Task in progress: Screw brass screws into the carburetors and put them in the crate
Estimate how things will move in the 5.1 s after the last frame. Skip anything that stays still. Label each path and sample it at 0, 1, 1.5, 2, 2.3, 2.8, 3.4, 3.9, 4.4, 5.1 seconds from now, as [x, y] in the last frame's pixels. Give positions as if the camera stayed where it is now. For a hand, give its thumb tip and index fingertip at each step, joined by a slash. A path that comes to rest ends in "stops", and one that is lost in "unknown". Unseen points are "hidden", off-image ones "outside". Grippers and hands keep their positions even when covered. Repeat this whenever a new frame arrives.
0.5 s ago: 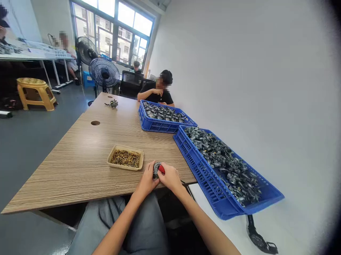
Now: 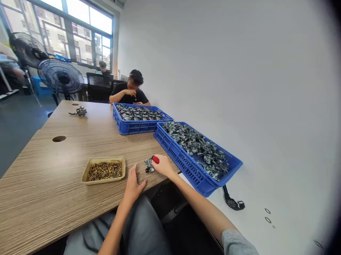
red-handled screwdriver: [155, 159] [291, 249] outside outside outside [270, 165] [218, 168] [219, 171] [214, 166] [213, 166]
grey metal carburetor: [149, 165] [268, 246] outside outside outside hidden hidden hidden hidden hidden

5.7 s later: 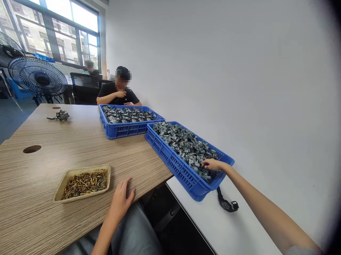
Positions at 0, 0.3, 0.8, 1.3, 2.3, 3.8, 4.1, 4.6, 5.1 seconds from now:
red-handled screwdriver: [204, 166] [205, 166] [205, 165] [204, 165] [170, 160] [146, 181] stops
grey metal carburetor: hidden hidden hidden [194, 162] [157, 158] [127, 181] stops
left hand: [133, 188]/[132, 179] [133, 188]/[132, 179] [134, 188]/[132, 179] [133, 188]/[132, 179] [131, 189]/[129, 178] [130, 186]/[123, 174] [126, 198]/[126, 186] [75, 186]/[77, 185] [76, 189]/[80, 187]
right hand: [203, 169]/[205, 169] [207, 169]/[206, 170] [200, 167]/[200, 166] [197, 167]/[197, 165] [168, 163]/[168, 163] [146, 182]/[144, 181] stops

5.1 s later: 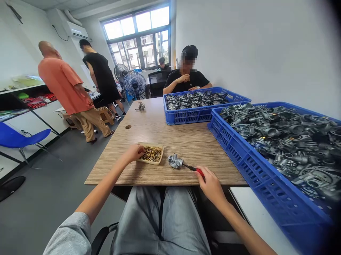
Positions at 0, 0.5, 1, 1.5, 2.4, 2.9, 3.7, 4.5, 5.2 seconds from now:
left hand: [142, 154]/[144, 153] [144, 152]/[144, 153] [143, 149]/[144, 149] [146, 151]/[149, 150] [152, 150]/[155, 150] [154, 149]/[154, 150] [152, 149]/[152, 148] [155, 153]/[158, 153] [153, 151]/[154, 150]

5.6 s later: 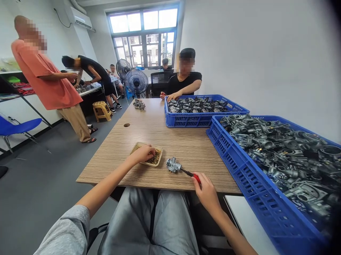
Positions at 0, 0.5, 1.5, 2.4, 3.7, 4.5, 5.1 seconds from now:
small brass screw: hidden hidden [144, 153] hidden [170, 159] hidden hidden
left hand: [152, 155]/[154, 156] [150, 154]/[152, 154] [142, 154]/[145, 154] [147, 161]/[148, 162] [168, 160]/[168, 161] [173, 165]/[172, 167] [175, 166]/[173, 166]

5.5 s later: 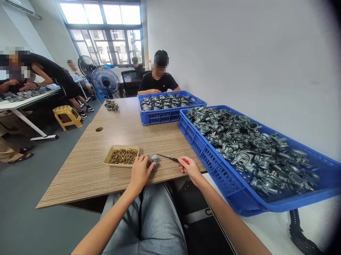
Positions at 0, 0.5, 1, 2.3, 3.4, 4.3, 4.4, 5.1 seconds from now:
left hand: [155, 162]/[152, 163] [158, 163]/[152, 152] [156, 160]/[153, 151] [156, 161]/[149, 153] [154, 162]/[153, 153] [154, 161]/[151, 149] stops
right hand: [178, 158]/[178, 161] [181, 161]/[181, 162] [182, 164]/[179, 162] [177, 166]/[175, 164] stops

